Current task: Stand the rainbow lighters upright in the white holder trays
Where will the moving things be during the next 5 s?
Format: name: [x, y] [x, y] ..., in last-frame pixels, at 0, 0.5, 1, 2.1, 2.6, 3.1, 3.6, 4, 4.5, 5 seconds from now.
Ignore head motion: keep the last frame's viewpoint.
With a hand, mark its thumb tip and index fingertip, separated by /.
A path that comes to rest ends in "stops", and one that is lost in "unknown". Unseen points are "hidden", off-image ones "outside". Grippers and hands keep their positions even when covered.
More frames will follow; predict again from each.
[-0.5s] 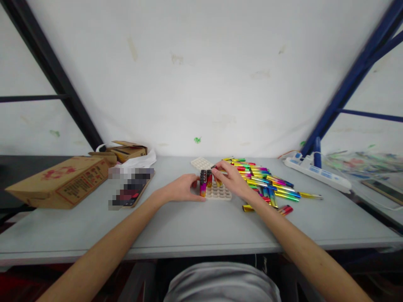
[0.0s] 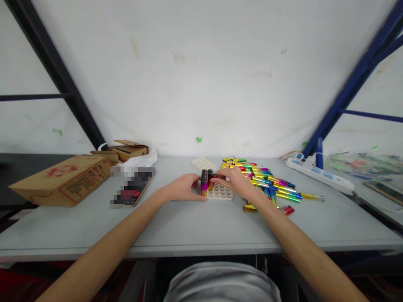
red and gold lighter: hidden hidden [240, 167] [227, 165] [226, 171] [226, 170] [215, 183] [211, 185] stops
right hand: [211, 180]/[216, 183] [218, 172]/[222, 178] [240, 169]/[237, 167] [226, 157]/[226, 164] [223, 158]/[227, 175] [224, 159]/[223, 176] [211, 178]/[215, 182] [210, 184]/[216, 185] [207, 189]/[217, 190] [243, 168]/[240, 165]

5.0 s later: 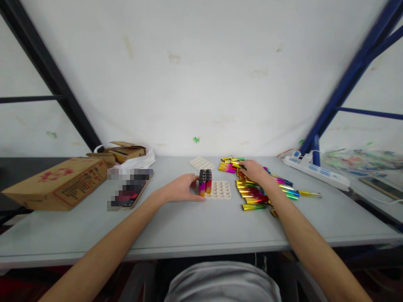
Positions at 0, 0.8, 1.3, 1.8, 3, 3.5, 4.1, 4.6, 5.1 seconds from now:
green and gold lighter: [242, 167] [230, 167] [223, 169] [223, 173] [210, 187] stops
right hand: [241, 167]/[238, 165] [225, 158]/[230, 166] [220, 160]/[222, 174] [208, 175]/[208, 169] [208, 190]/[214, 188] [233, 163]/[232, 162] [237, 167]/[237, 166] [238, 169]/[237, 169] [237, 159]/[236, 160]

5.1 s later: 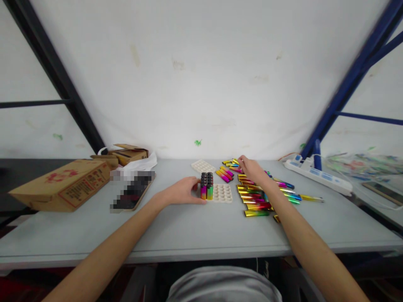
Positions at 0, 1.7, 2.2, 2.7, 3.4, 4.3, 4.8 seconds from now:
green and gold lighter: [239, 161] [228, 165] [230, 167] [226, 169] [224, 170] [216, 179] [216, 179]
right hand: [238, 162]/[237, 164] [218, 165]/[220, 170] [219, 164]/[231, 175] [217, 166]/[225, 176] [216, 168]/[222, 177] [225, 171]/[225, 175] [235, 171]/[236, 170]

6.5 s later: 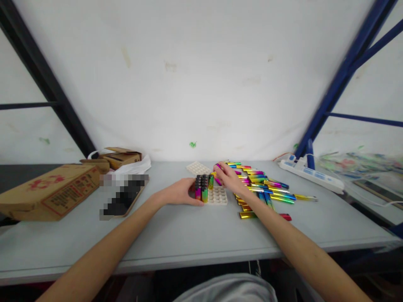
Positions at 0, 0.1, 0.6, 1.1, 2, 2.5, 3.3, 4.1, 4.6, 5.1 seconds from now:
pink and gold lighter: [220, 169] [220, 170] [220, 174] [217, 180] [211, 183] stops
green and gold lighter: hidden hidden hidden hidden hidden hidden [234, 167] [223, 174] [222, 173] [217, 185]
right hand: [214, 167]/[216, 173] [212, 169]/[218, 177] [212, 172]/[219, 181] [213, 174]/[219, 182] [217, 180]/[224, 184] [246, 194]/[243, 192] [226, 167]/[225, 166] [213, 171]/[224, 181] [213, 169]/[220, 180] [211, 177]/[219, 184]

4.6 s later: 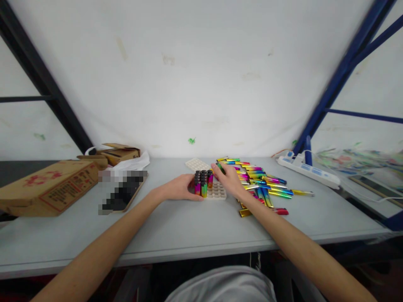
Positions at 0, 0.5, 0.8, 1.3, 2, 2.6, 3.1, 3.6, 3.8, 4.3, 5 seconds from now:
green and gold lighter: [221, 169] [216, 180] [212, 182] [210, 182] [210, 182] [210, 182] [210, 182] [210, 182] [210, 182] [210, 182] hidden
gold metallic lighter: hidden hidden hidden hidden [230, 157] [223, 153] [222, 168] [222, 172] [220, 173] [218, 170] [211, 186]
right hand: [213, 165]/[219, 175] [210, 173]/[218, 179] [210, 181]/[216, 184] [210, 181]/[214, 182] [231, 156]/[227, 154] [224, 154]/[224, 156] [218, 158]/[217, 165] [219, 164]/[223, 176] [218, 167]/[223, 177] [215, 166]/[215, 170] [210, 188]/[220, 191]

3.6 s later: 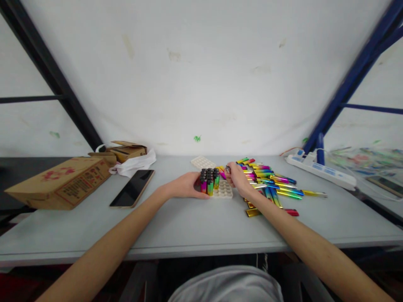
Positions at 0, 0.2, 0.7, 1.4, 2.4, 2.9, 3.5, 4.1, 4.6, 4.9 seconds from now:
gold metallic lighter: [229, 170] [226, 171] [225, 169] [217, 184] [217, 184] [217, 184] [217, 184] hidden hidden hidden
blue and gold lighter: hidden hidden hidden hidden [234, 159] [226, 169] [226, 171] [219, 188] stops
right hand: [226, 162]/[230, 174] [225, 165]/[230, 176] [221, 164]/[221, 168] [216, 186]/[227, 189] [230, 155]/[232, 160] [224, 158]/[228, 175] [223, 159]/[224, 178] [216, 186]/[221, 183] [216, 191]/[221, 185] [224, 171]/[232, 178]

